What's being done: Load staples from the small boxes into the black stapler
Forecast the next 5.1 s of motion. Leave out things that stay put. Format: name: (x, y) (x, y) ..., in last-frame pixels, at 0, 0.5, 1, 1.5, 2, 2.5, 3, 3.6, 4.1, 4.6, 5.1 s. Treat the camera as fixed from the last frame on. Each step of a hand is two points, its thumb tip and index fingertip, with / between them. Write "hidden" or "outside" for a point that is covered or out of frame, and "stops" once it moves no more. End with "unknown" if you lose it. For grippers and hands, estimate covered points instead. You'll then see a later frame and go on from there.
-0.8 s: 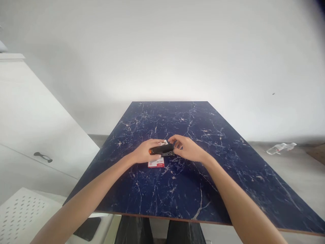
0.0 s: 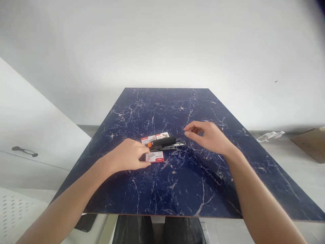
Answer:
small red and white staple box: (155, 157) (157, 157) (159, 161) (166, 149) (159, 144) (154, 141) (157, 145) (155, 141) (160, 147) (164, 165) (164, 165)
strip of staples: hidden hidden hidden hidden hidden hidden hidden (186, 141) (192, 136) (196, 131) (189, 134)
left hand: (150, 163)/(144, 160) (151, 162)/(153, 164) (153, 166)/(161, 168) (154, 150)/(160, 137) (149, 140)/(155, 138) (149, 141)/(149, 134) (154, 147)/(154, 139) (151, 142)/(150, 136) (157, 151)/(157, 142) (156, 152)/(157, 147) (149, 143)/(153, 138)
right hand: (187, 133)/(184, 132) (168, 167)/(166, 160) (169, 166)/(168, 159) (170, 157)/(170, 148) (168, 144)/(165, 139) (175, 140)/(173, 132) (173, 143)/(169, 145) (181, 132)/(173, 135) (168, 142)/(167, 146) (194, 134)/(191, 129) (188, 136)/(191, 131)

